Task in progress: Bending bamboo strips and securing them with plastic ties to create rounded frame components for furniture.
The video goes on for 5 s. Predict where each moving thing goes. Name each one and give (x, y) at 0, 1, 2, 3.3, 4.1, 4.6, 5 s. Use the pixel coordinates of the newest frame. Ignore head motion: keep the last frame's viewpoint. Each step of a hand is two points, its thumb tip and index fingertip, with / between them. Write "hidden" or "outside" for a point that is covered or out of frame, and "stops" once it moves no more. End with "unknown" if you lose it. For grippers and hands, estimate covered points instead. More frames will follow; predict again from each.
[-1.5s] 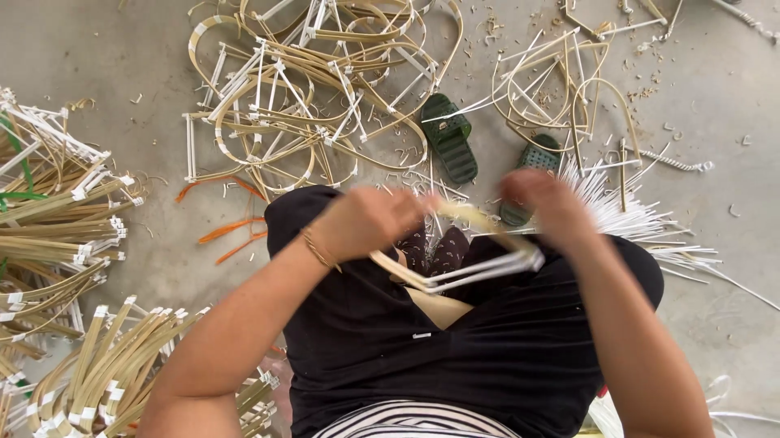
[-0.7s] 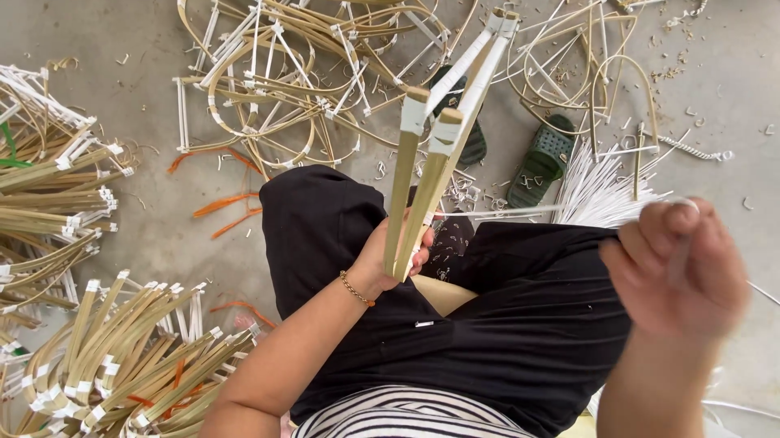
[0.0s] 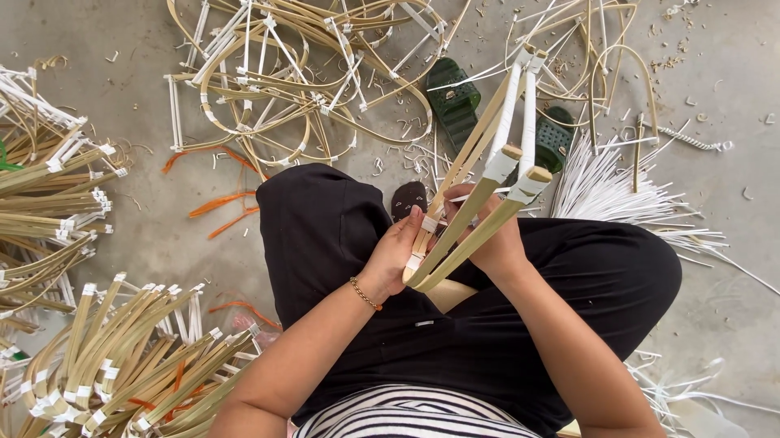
bent bamboo frame with white-wrapped crossbars: (478, 176) (424, 169) (443, 173) (480, 184) (460, 158) (526, 273) (599, 244)
white plastic tie: (457, 200) (527, 199) (471, 193) (450, 166) (487, 275) (554, 292) (614, 316)
green-handled scissors: hidden hidden hidden hidden hidden (639, 330) (542, 287)
left hand: (415, 207)/(437, 226) (422, 212)/(437, 229) (419, 208)/(439, 228) (425, 206)/(433, 218) (474, 220)/(483, 232) (580, 239)/(576, 251) (632, 209)/(625, 231)
right hand: (444, 207)/(447, 197) (495, 193)/(500, 185) (450, 216)/(444, 211) (425, 235)/(430, 222) (475, 336)/(480, 332) (564, 374)/(580, 361) (526, 299)/(536, 282)

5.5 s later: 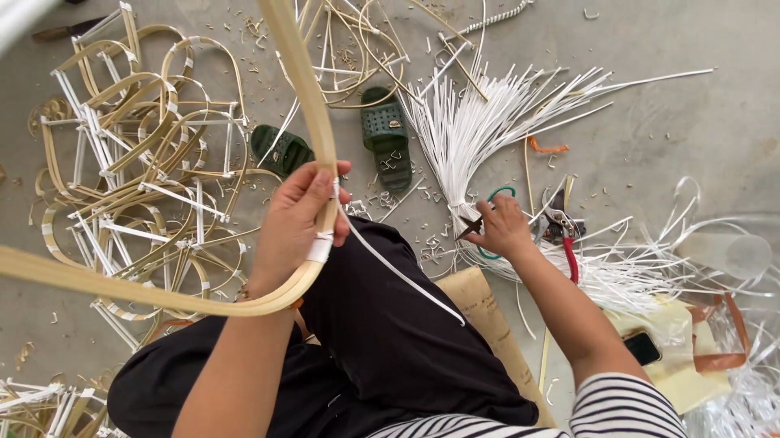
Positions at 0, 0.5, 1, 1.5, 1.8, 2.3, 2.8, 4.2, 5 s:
bent bamboo frame with white-wrapped crossbars: (319, 219) (324, 168) (329, 141) (288, 183) (254, 183) (271, 189) (254, 181) (235, 266) (228, 364)
white plastic tie: (394, 269) (393, 244) (393, 221) (393, 198) (385, 205) (395, 212) hidden hidden hidden
green-handled scissors: (489, 223) (468, 236) (426, 246) (432, 274) (436, 281) (419, 263) (433, 251) (463, 267) hidden
white plastic tie: hidden hidden hidden hidden hidden hidden hidden (365, 21) (274, 205)
left hand: (321, 172)/(346, 169) (380, 167)/(390, 166) (370, 178)/(383, 170) (361, 176)/(374, 169) (353, 179)/(366, 172) (364, 188)/(379, 182) (360, 187)/(364, 173) (183, 285)/(205, 280) (194, 374)/(213, 369)
right hand: (465, 236)/(481, 205) (467, 236)/(466, 198) (412, 271)/(419, 214) (417, 272)/(418, 233) (419, 283)/(419, 243) (415, 263)/(409, 219) (414, 245)/(424, 214) (380, 86)/(367, 69) (257, 262)/(239, 249)

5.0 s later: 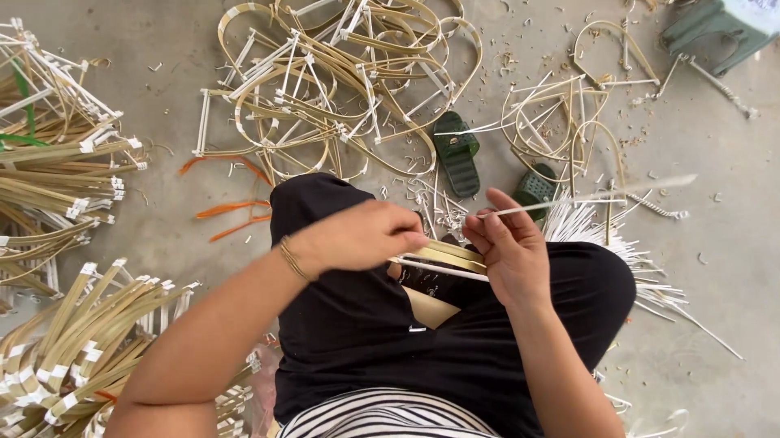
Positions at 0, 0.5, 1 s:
white plastic tie: (573, 201) (604, 219) (426, 318)
left hand: (420, 243)/(411, 250) (427, 243)/(422, 242) (422, 259)/(427, 238)
right hand: (500, 216)/(493, 197) (496, 265)/(514, 244) (426, 266)/(430, 272)

